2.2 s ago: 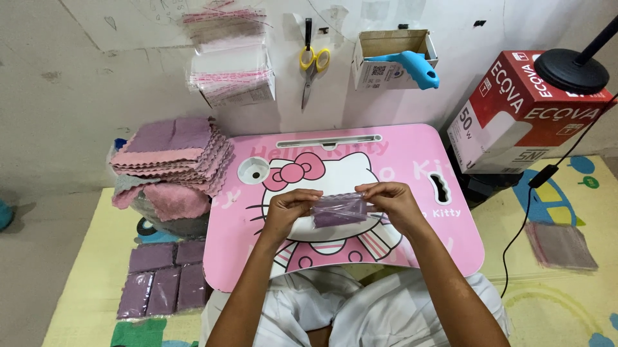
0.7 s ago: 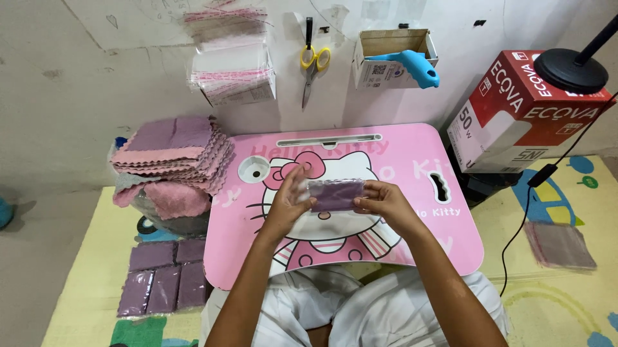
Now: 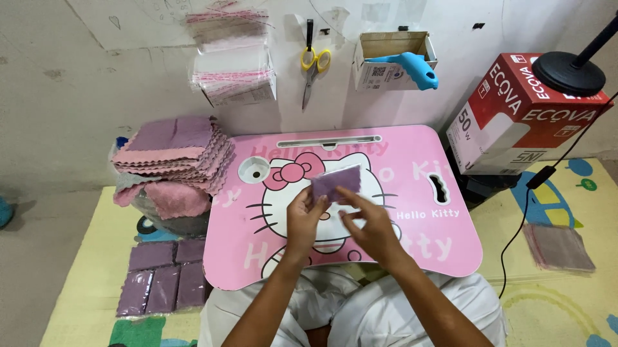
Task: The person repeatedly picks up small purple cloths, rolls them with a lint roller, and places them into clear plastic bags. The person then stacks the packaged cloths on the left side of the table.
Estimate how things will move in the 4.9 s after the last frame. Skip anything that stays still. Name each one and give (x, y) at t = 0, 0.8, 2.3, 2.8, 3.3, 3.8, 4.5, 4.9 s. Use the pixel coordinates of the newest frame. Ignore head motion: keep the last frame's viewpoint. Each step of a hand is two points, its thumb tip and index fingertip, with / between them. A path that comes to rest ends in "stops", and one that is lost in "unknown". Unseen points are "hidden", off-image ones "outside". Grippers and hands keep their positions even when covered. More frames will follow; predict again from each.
purple cloth in clear plastic bag: (336, 183) (276, 206) (123, 291) (129, 292) stops
purple and gray two-sided cloth: (170, 133) (170, 133) (170, 133) (170, 133) (163, 133) (154, 133) (214, 158) (322, 237)
left hand: (327, 197)/(322, 181) (257, 216)/(257, 208) (107, 317)/(97, 324) (154, 178)/(149, 176) (203, 142)/(202, 141) (180, 137)/(174, 132) (183, 157)/(183, 152) (276, 194)/(277, 187)
right hand: (342, 214)/(337, 185) (297, 206)/(297, 197) (114, 272)/(108, 264) (152, 149)/(145, 138) (226, 139)/(202, 124) (206, 127)/(201, 125) (240, 147)/(233, 143) (351, 187)/(358, 177)

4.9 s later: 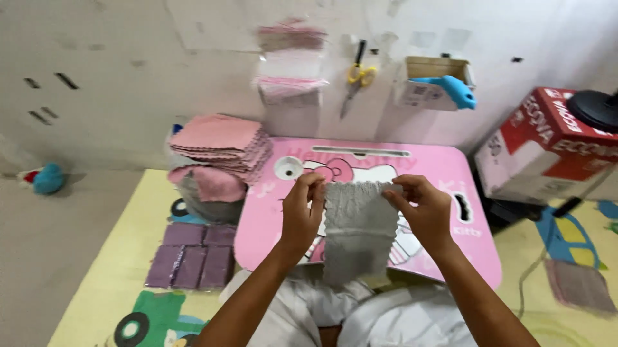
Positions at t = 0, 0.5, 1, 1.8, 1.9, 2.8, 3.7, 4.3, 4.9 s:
purple and gray two-sided cloth: (359, 229) (371, 215) (372, 213) (371, 215) (370, 215) (370, 211) (367, 212) (356, 211) (365, 210)
blue lint roller: (450, 88) (450, 88) (450, 88) (437, 74) (443, 57) (384, 236) (386, 243) (352, 183) (374, 249)
left hand: (323, 185)/(324, 180) (341, 178)/(344, 173) (351, 207)/(349, 188) (351, 211)/(345, 191) (349, 212)/(345, 191) (346, 209)/(345, 189) (345, 205)/(341, 187) (316, 189)/(322, 173) (341, 202)/(337, 183)
right hand: (389, 190)/(397, 181) (386, 180)/(387, 175) (375, 153)/(376, 141) (444, 79)/(447, 67) (464, 60)/(460, 52) (391, 263)/(390, 239) (399, 267)/(392, 248) (358, 201)/(355, 184) (379, 285)/(380, 256)

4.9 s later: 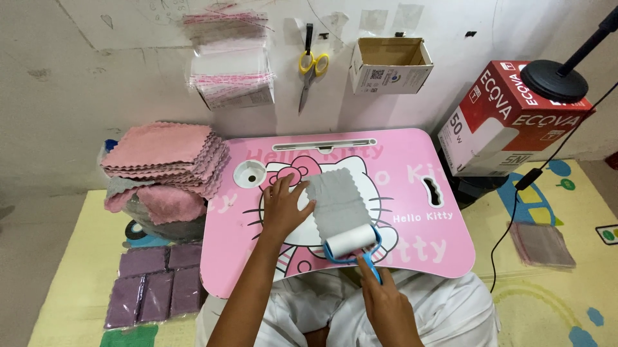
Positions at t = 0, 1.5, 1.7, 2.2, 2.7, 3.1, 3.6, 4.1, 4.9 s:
blue lint roller: (353, 246) (348, 177) (345, 171) (377, 240) (417, 53) (385, 58) (402, 72) stops
left hand: (313, 202)/(306, 183) (325, 215)/(312, 183) (325, 214)/(311, 183) (324, 214)/(310, 181) (324, 214)/(312, 183) (326, 213)/(312, 182) (322, 207)/(310, 179) (307, 181)/(301, 175) (305, 169)/(308, 168)
right hand: (363, 286)/(359, 255) (354, 200)/(351, 182) (351, 191)/(348, 173) (393, 276)/(385, 246) (426, 94)/(432, 61) (400, 65)/(398, 54) (458, 62)/(455, 66) (345, 168)/(341, 163) (353, 161)/(349, 154)

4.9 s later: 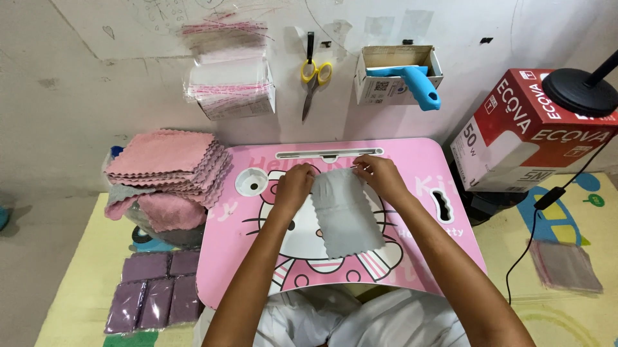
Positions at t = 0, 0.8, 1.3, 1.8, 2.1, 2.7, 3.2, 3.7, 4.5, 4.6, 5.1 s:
purple and gray two-sided cloth: (345, 212) (349, 224) (349, 224) (351, 227) (350, 228) (349, 229) (348, 229) (347, 225) (340, 220) stops
left hand: (310, 178)/(313, 177) (326, 240)/(326, 236) (331, 240)/(332, 237) (330, 248)/(331, 245) (327, 251)/(328, 248) (320, 253)/(327, 250) (320, 258)/(325, 254) (306, 216)/(317, 209) (301, 203)/(318, 198) (302, 208)/(315, 191) (312, 221)/(317, 196)
right hand: (360, 171)/(355, 164) (389, 229)/(385, 227) (352, 245)/(358, 227) (385, 236)/(377, 231) (385, 242)/(378, 237) (386, 246)/(379, 240) (387, 249)/(377, 244) (343, 271)/(340, 266) (328, 259)/(324, 247) (327, 258)/(325, 244) (411, 57)/(432, 33)

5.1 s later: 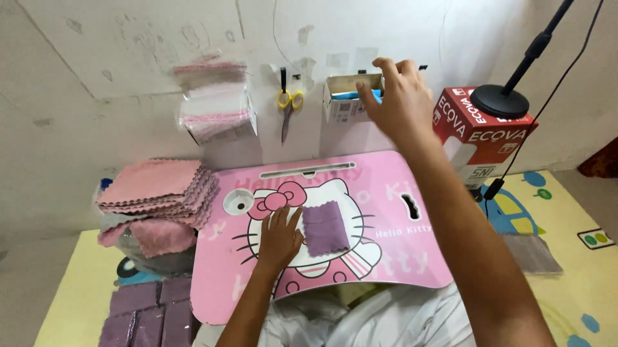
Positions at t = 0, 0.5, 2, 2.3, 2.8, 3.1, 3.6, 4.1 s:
blue lint roller: (359, 95) (355, 81) (345, 253) (332, 225) (340, 243) (338, 240) (326, 220) (341, 245)
left hand: (298, 232)/(300, 209) (299, 232)/(301, 210) (310, 238)/(305, 213) (305, 240)/(299, 212) (304, 233)/(303, 212) (306, 235)/(301, 211) (293, 229)/(296, 210) (306, 236)/(302, 214)
right hand: (362, 82)/(376, 63) (364, 90)/(364, 78) (358, 289)/(351, 261) (343, 252)/(338, 231) (350, 279)/(346, 253) (352, 275)/(345, 251) (339, 249)/(332, 226) (352, 281)/(347, 256)

